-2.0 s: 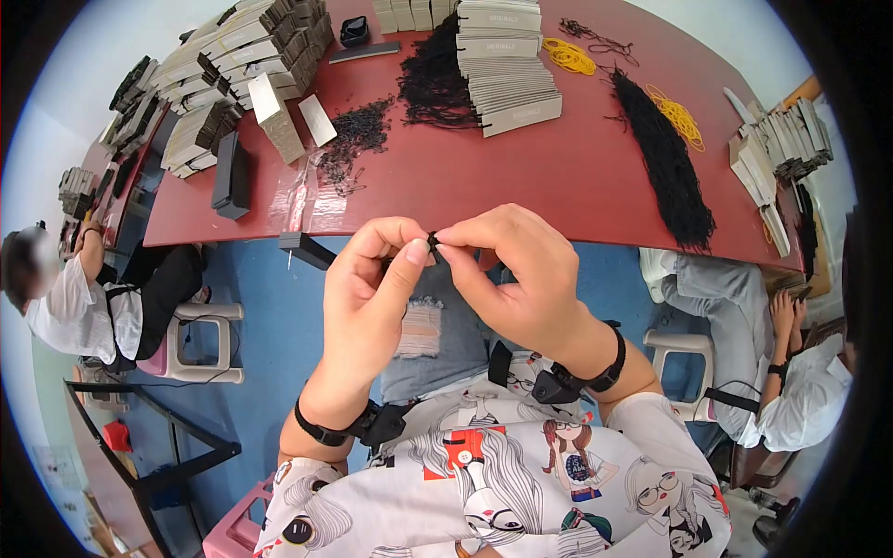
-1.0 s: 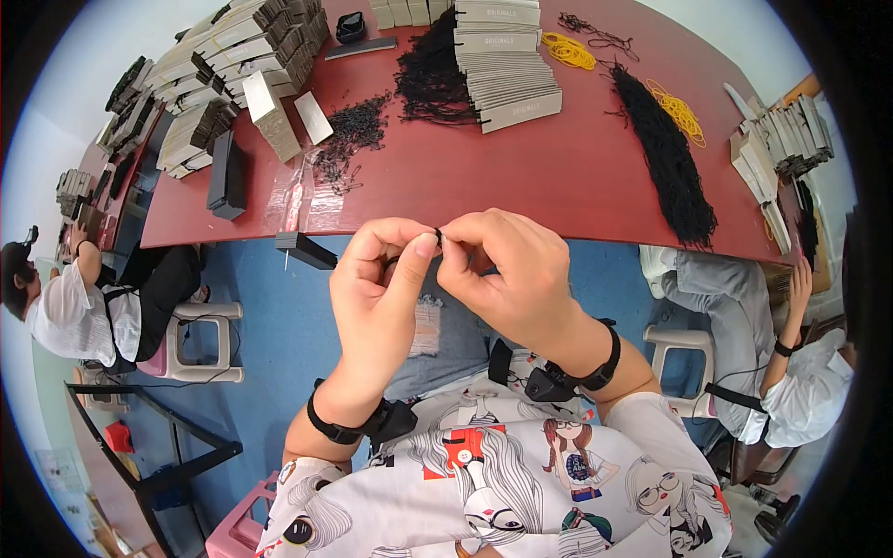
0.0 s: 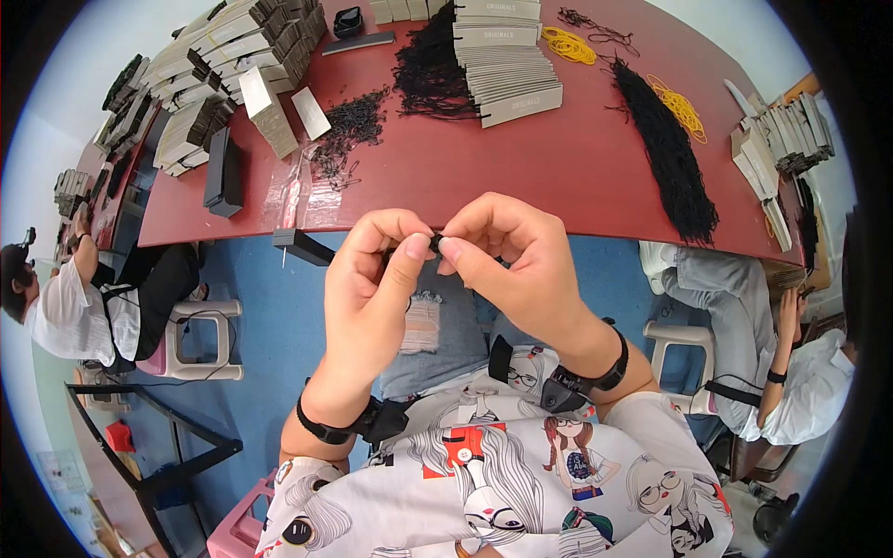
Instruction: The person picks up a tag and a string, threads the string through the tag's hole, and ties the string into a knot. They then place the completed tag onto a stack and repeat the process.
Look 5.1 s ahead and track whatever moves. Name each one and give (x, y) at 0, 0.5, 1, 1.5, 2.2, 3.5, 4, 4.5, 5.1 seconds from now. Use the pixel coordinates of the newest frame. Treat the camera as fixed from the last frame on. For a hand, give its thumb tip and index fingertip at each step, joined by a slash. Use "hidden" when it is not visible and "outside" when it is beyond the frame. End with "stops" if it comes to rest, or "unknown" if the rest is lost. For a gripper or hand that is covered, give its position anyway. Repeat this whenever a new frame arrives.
black string loop: (435, 246) (432, 246) (431, 238) (437, 242) (447, 249) (296, 301) (264, 349) (253, 316) (288, 258)
grey paper tag: hidden hidden hidden hidden hidden hidden (239, 87) (308, 262) (316, 256)
left hand: (419, 242)/(423, 228) (420, 249)/(415, 240) (413, 238)/(422, 228) (419, 242)/(430, 234) (434, 250)/(434, 247) (260, 345)/(271, 338) (246, 341)/(250, 338) (254, 324)/(262, 320) (282, 267)/(290, 266)
right hand: (450, 249)/(447, 243) (450, 246)/(449, 242) (451, 246)/(457, 234) (457, 246)/(464, 232) (467, 250)/(465, 239) (342, 228)/(348, 231) (240, 103)/(273, 81) (328, 276)/(332, 263) (335, 272)/(339, 260)

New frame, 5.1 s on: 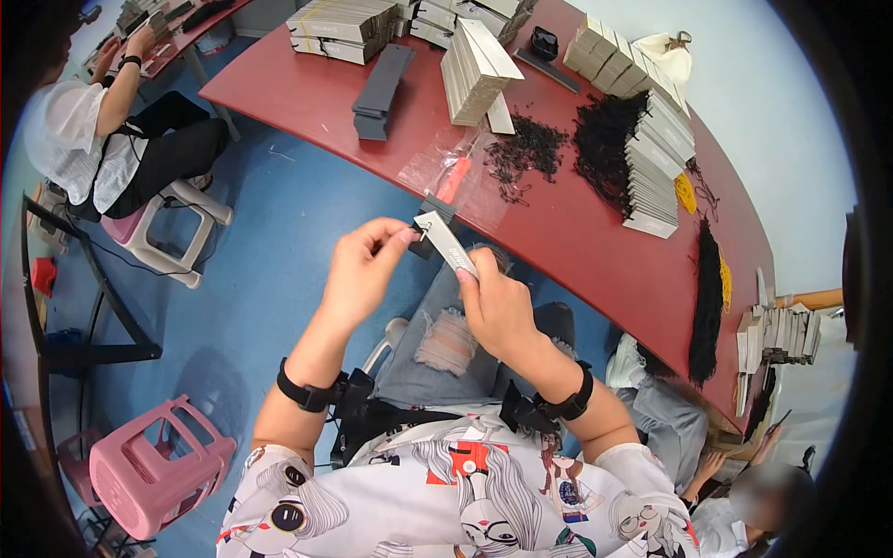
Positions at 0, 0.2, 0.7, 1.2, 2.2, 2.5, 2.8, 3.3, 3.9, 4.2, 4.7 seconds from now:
black string loop: (417, 230) (422, 229) (424, 234) (424, 237) (418, 244) (415, 250) (408, 252) (430, 246) (585, 298) (585, 297) (594, 334)
grey paper tag: (448, 246) (449, 245) (452, 245) (451, 246) (444, 254) (443, 259) (431, 265) (468, 291) (587, 301) (613, 305) (590, 365)
left hand: (408, 235)/(410, 238) (409, 224)/(410, 224) (416, 241)/(413, 238) (421, 247)/(423, 248) (407, 247)/(402, 243) (410, 255)/(405, 259) (398, 261)/(403, 261) (414, 268)/(425, 260) (537, 292)/(534, 279) (539, 286)/(544, 279) (578, 329)/(576, 290)
right hand: (463, 274)/(469, 265) (464, 271)/(470, 255) (468, 271)/(469, 253) (465, 275)/(469, 271) (452, 277)/(466, 270) (450, 286)/(456, 275) (429, 294)/(424, 269) (500, 281)/(474, 273) (643, 288)/(630, 298) (662, 287)/(658, 286) (590, 344)/(594, 323)

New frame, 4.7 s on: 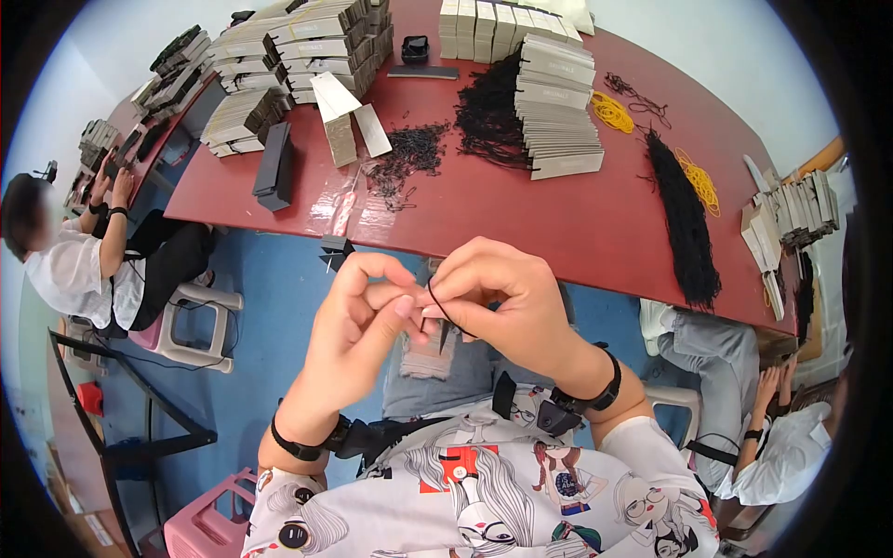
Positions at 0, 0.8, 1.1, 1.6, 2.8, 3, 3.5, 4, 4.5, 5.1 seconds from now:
black string loop: (438, 301) (472, 257) (409, 261) (520, 188) hidden hidden hidden hidden hidden hidden
grey paper tag: (445, 332) (467, 346) (454, 297) (572, 194) (567, 171) stops
black string loop: hidden hidden hidden hidden (666, 146) (699, 145) (699, 54) (598, 250) (548, 250) (518, 274)
left hand: (410, 302)/(398, 269) (474, 341)/(482, 303) (451, 298)/(450, 263) (477, 164)/(495, 161) (401, 203)/(401, 198) (409, 206)/(414, 196) (414, 209)/(418, 201) (422, 213)/(424, 203) (416, 214)/(425, 208) (507, 285)/(508, 263)
right hand: (439, 312)/(435, 291) (507, 187)/(498, 148) (471, 317)/(461, 282) (595, 201)/(605, 193) (666, 141)/(669, 143) (700, 100)/(703, 101) unknown

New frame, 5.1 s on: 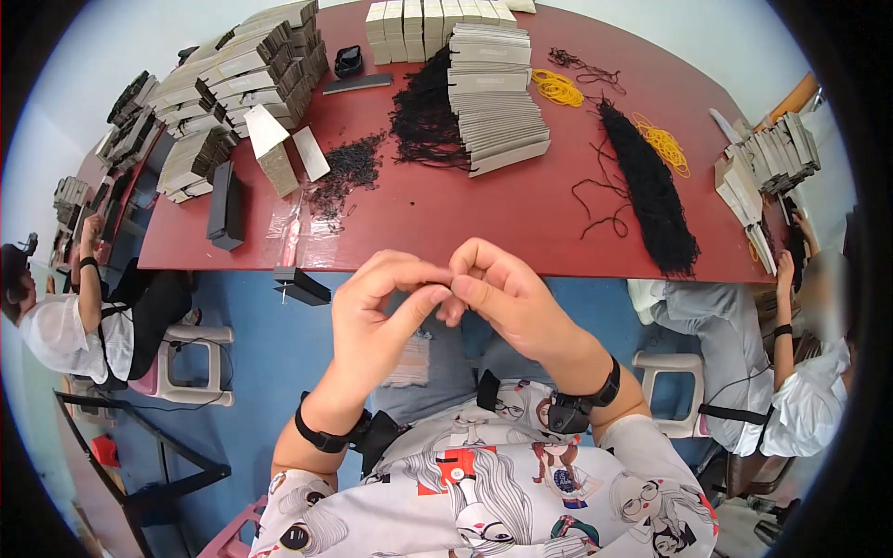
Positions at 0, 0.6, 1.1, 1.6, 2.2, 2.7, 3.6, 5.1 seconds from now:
black string loop: (449, 283) (469, 297) (487, 333) (492, 320) (451, 303) (447, 314) (445, 333) (429, 315)
left hand: (441, 295)/(438, 273) (387, 224)/(404, 205) (370, 224)/(385, 196) (407, 246)/(424, 229) (440, 307)/(439, 295) (432, 315)/(434, 304) (436, 330)/(433, 323) (422, 322)/(423, 303)
right hand: (460, 280)/(456, 285) (471, 306)/(473, 308) (482, 300)/(484, 302) (490, 296)/(492, 297) (461, 318)/(462, 318) (457, 328)/(459, 328) (452, 327)/(451, 325) (440, 325)/(441, 318)

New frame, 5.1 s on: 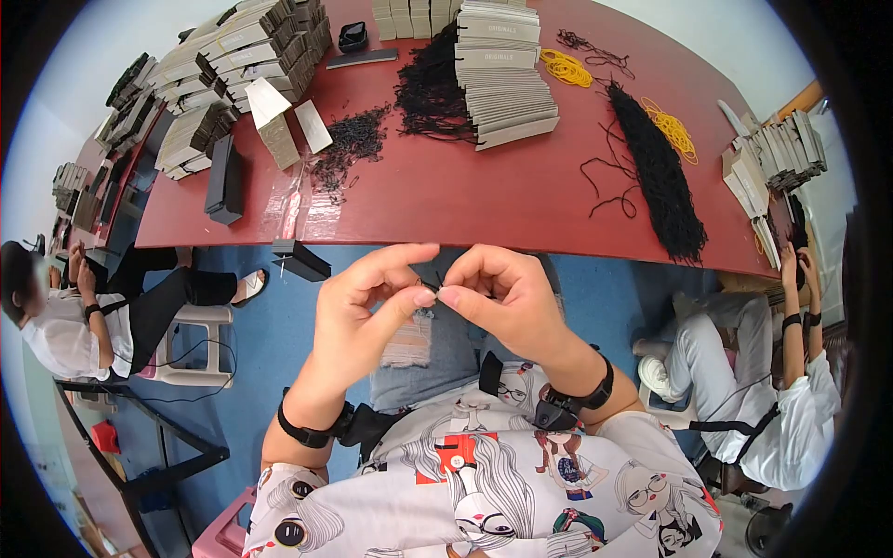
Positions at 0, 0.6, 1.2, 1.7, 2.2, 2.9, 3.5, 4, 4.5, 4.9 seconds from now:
black string loop: (435, 287) (441, 255) (431, 261) (430, 258) (426, 260) (421, 270) (422, 247) (435, 271) (433, 267) (423, 269)
left hand: (427, 295)/(428, 274) (403, 263)/(397, 252) (412, 255)/(414, 234) (408, 260)/(406, 230) (410, 275)/(394, 254) (412, 271)/(413, 263) (418, 265)/(412, 261) (434, 280)/(432, 267) (421, 264)/(413, 248) (415, 261)/(407, 239)
right hand: (446, 297)/(448, 291) (449, 271)/(443, 266) (440, 248)/(432, 246) (436, 267)/(439, 264) (435, 269)/(441, 264) (433, 284)/(434, 274) (442, 254)/(430, 254) (449, 279)/(453, 271) (449, 269)/(450, 253) (431, 269)/(433, 259)

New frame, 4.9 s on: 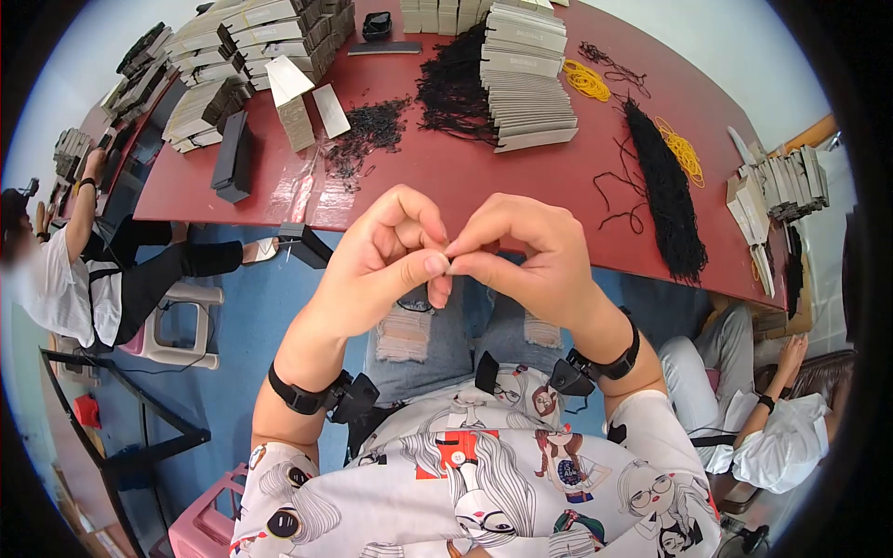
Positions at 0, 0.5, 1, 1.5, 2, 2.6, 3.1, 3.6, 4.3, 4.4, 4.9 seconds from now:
black string loop: (448, 264) (404, 262) (411, 267) (445, 263) (444, 265) (428, 256) (395, 257) (296, 305) (210, 353) (223, 343) (271, 298)
grey paper tag: hidden hidden hidden hidden hidden hidden hidden hidden (273, 55) (278, 48) (319, 264)
left hand: (441, 255)/(434, 232) (432, 259)/(429, 248) (433, 269)/(432, 260) (436, 268)/(434, 259) (436, 271)/(435, 265) (423, 262)/(421, 251) (391, 264)/(387, 255) (273, 360)/(271, 349) (222, 344)/(227, 335) (231, 339)/(236, 328) (275, 307)/(272, 299)
right hand: (457, 264)/(460, 254) (453, 254)/(454, 246) (461, 252)/(456, 250) (469, 269)/(477, 255) (470, 275)/(472, 261) (472, 247)/(481, 238) (430, 255)/(431, 226) (344, 235)/(347, 241) (286, 53)/(301, 54) (283, 65)/(292, 68) (343, 276)/(347, 268)

